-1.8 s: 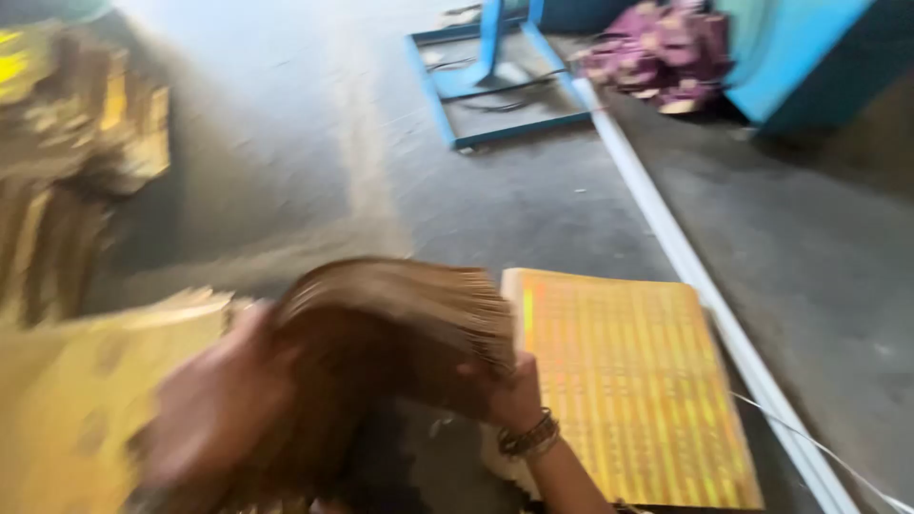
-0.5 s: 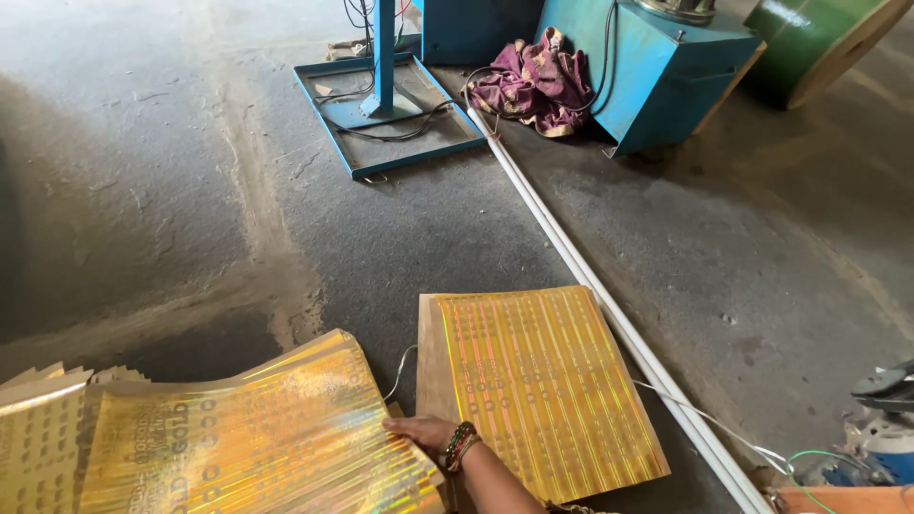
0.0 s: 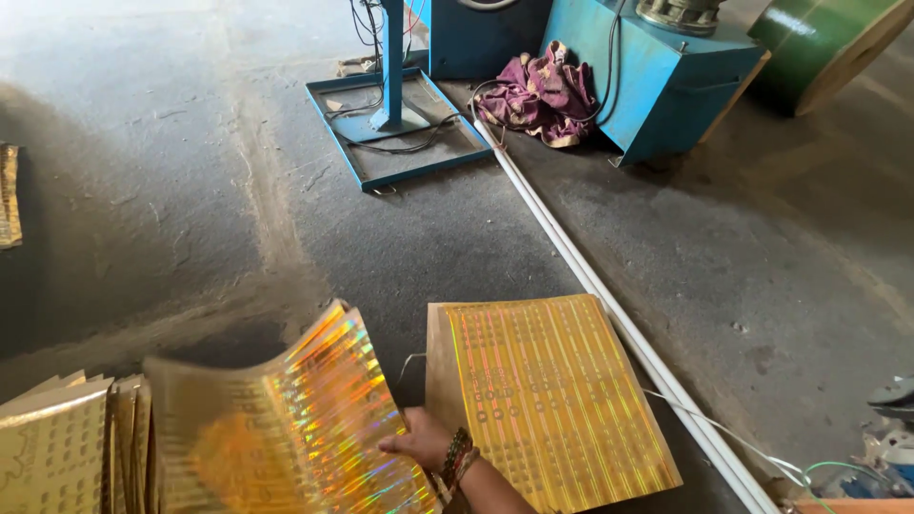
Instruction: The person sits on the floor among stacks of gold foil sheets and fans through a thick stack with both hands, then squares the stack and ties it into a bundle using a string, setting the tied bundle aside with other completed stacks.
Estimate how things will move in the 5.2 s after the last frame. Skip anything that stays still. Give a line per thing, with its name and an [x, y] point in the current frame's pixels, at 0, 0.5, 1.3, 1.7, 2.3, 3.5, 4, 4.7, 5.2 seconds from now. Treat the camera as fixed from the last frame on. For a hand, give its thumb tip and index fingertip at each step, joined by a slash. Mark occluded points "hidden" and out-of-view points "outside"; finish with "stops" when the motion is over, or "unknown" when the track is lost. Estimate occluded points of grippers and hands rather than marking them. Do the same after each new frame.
thick stack of striped holographic gold foil sheets: [278, 435] [233, 377] [362, 375] [362, 375] [349, 347] [364, 317] [347, 329] [344, 371] [331, 382]
right hand: [379, 445]/[398, 435] [392, 409]/[395, 350] [468, 355]/[472, 326] [463, 339]/[468, 303] [456, 292]/[446, 258] [467, 320]/[464, 298] [463, 308]/[463, 281] [468, 319]/[454, 277] [466, 317]/[463, 286]

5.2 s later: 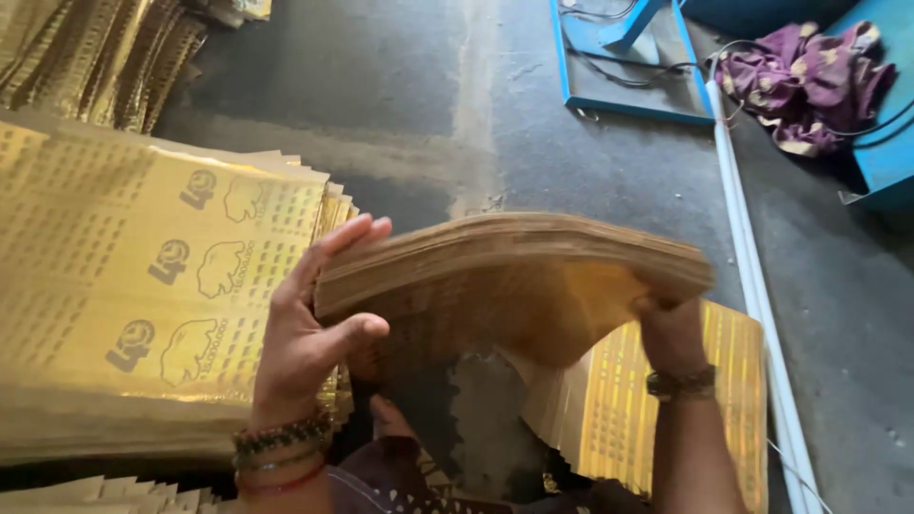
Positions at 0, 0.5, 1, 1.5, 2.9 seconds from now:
thick stack of striped holographic gold foil sheets: [507, 283] [552, 262] [565, 262] [561, 262] [515, 287]
left hand: [388, 320]/[370, 232] [387, 296]/[366, 231] [390, 304]/[374, 239] [387, 306]/[373, 260] [417, 287]/[399, 240]
right hand: [640, 291]/[650, 258] [663, 280]/[672, 246] [661, 279]/[672, 245] [662, 283]/[669, 243] [593, 314]/[601, 292]

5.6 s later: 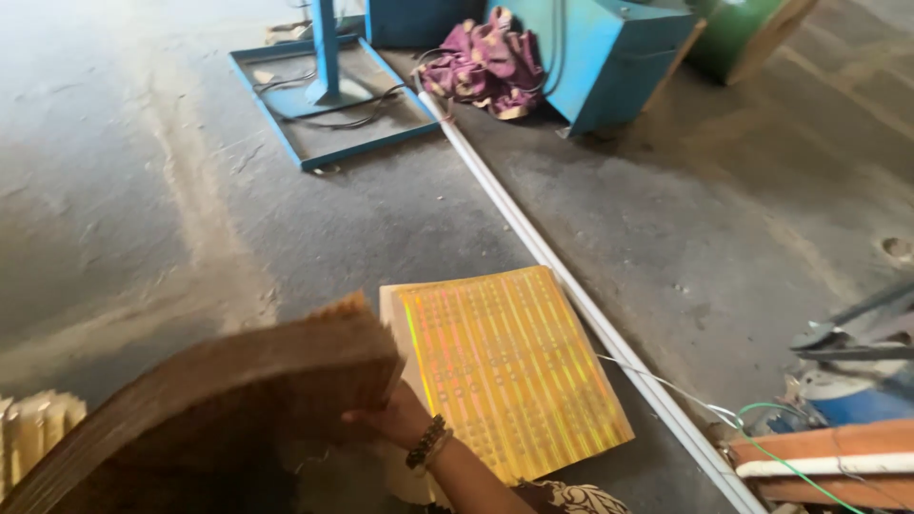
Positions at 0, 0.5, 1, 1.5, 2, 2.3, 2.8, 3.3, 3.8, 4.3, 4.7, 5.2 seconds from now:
thick stack of striped holographic gold foil sheets: [221, 407] [206, 390] [276, 421] [228, 337] [315, 360] [313, 375] [299, 371] [329, 382] [330, 359] [284, 345] [309, 361] [316, 353]
right hand: [349, 420]/[345, 387] [359, 366]/[413, 290] [381, 423]/[399, 414] [395, 380]/[392, 356] [427, 346]/[431, 332] [435, 350]/[431, 313] [448, 331]/[443, 310] [443, 355]/[442, 335] [418, 366]/[419, 349] [444, 341]/[449, 314] [426, 344]/[425, 328] [417, 346]/[414, 343]

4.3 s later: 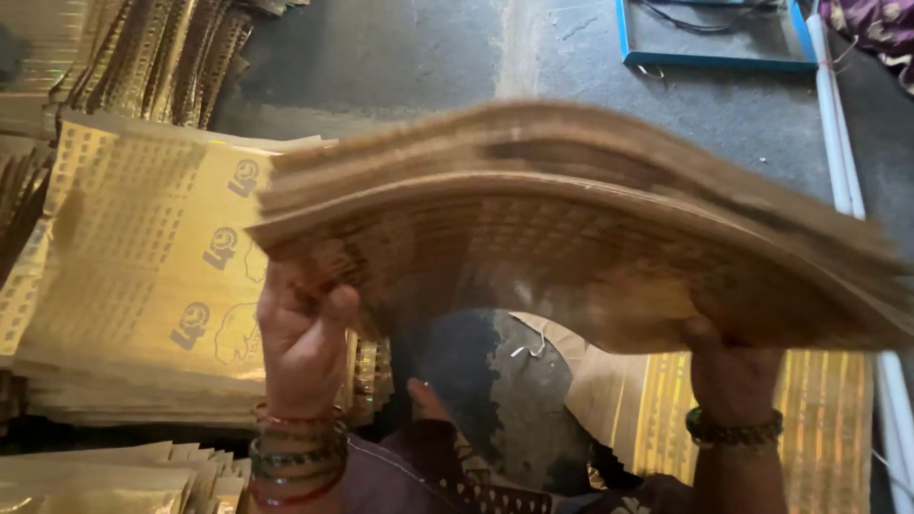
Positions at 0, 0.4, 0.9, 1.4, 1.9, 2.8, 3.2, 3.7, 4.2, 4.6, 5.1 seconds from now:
thick stack of striped holographic gold foil sheets: [564, 228] [553, 254] [562, 252] [566, 273] [554, 276] [562, 273] [562, 275] [546, 257] [559, 266] [564, 264] [542, 253]
left hand: [362, 272]/[351, 243] [395, 278]/[393, 260] [411, 286]/[406, 257] [395, 300]/[381, 238] [386, 308]/[360, 217] [398, 302]/[388, 271] [412, 306]/[385, 227] [390, 303]/[369, 270] [389, 306]/[374, 270] [404, 300]/[391, 261] [501, 230]/[499, 174]
right hand: [700, 316]/[726, 293] [662, 306]/[668, 289] [650, 302]/[644, 297] [671, 314]/[679, 292] [688, 323]/[694, 290] [648, 323]/[654, 308] [642, 324]/[656, 284] [635, 318]/[647, 299] [639, 313]/[667, 283] [619, 313]/[628, 285] [592, 308]/[602, 289]

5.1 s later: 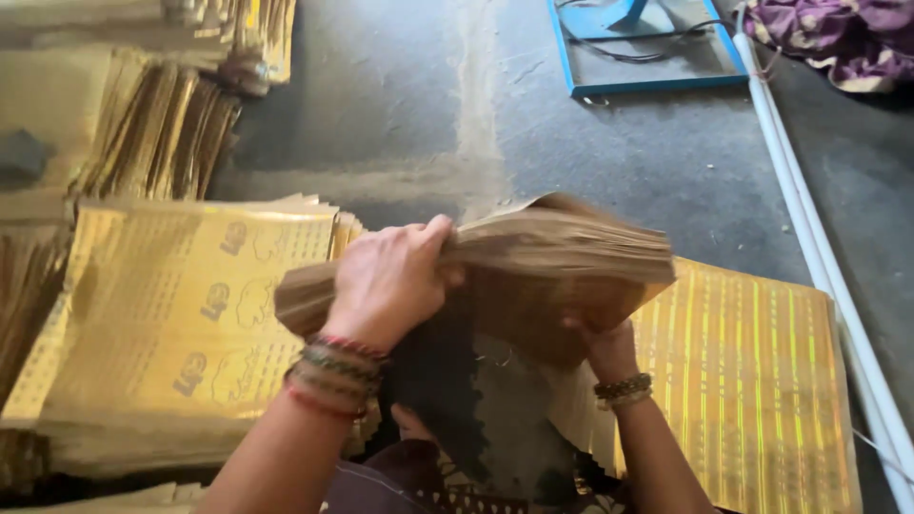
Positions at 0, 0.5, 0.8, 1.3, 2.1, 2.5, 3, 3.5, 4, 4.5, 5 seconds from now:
thick stack of striped holographic gold foil sheets: [500, 278] [467, 294] [478, 325] [476, 209] [439, 258] [429, 252] [400, 261] [391, 257] [554, 248] [795, 277] [712, 309]
left hand: [445, 264]/[432, 215] [356, 303]/[345, 304] [401, 322]/[385, 324] [348, 301]/[324, 284] [368, 317]/[361, 301] [362, 313]/[354, 301] [351, 315]/[335, 293] [354, 310]/[336, 296] [423, 295]/[416, 262] [686, 233]/[662, 233] [628, 289]/[594, 287]
right hand: [565, 324]/[572, 304] [568, 311]/[550, 304] [542, 342]/[545, 334] [574, 323]/[584, 289] [539, 331]/[547, 316] [535, 323]/[542, 311] [528, 323]/[529, 304] [531, 322]/[534, 304] [828, 319]/[843, 312] [911, 321]/outside [782, 347]/[788, 351]

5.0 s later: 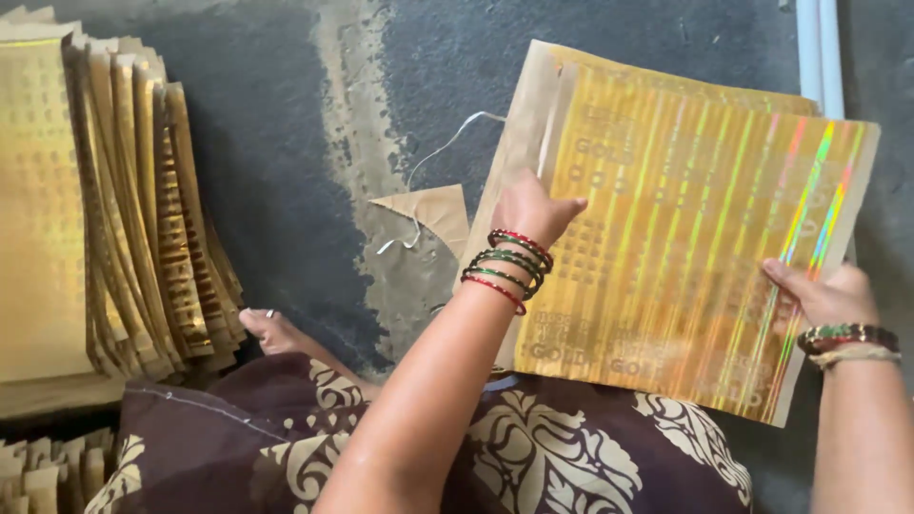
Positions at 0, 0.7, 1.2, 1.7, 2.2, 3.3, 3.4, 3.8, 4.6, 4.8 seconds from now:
thick stack of striped holographic gold foil sheets: [693, 243] [660, 229] [641, 231] [651, 219] [649, 228] [629, 233] [634, 235] [639, 246] [630, 235] [619, 225]
left hand: [581, 201]/[536, 190] [479, 221]/[477, 206] [467, 236]/[459, 219] [509, 308]/[499, 323] [514, 326]/[497, 318] [489, 244]/[469, 216] [498, 248]/[472, 213] [563, 365]/[555, 317] [648, 434]/[626, 412] [647, 438]/[628, 409]
right hand: [771, 266]/[776, 266] [822, 332]/[799, 329] [790, 317]/[772, 321] [781, 327]/[761, 340] [781, 329]/[762, 329] [796, 300]/[758, 292] [791, 300]/[758, 289] [819, 357]/[823, 328] [804, 52]/[807, 31] [723, 49]/[731, 43]

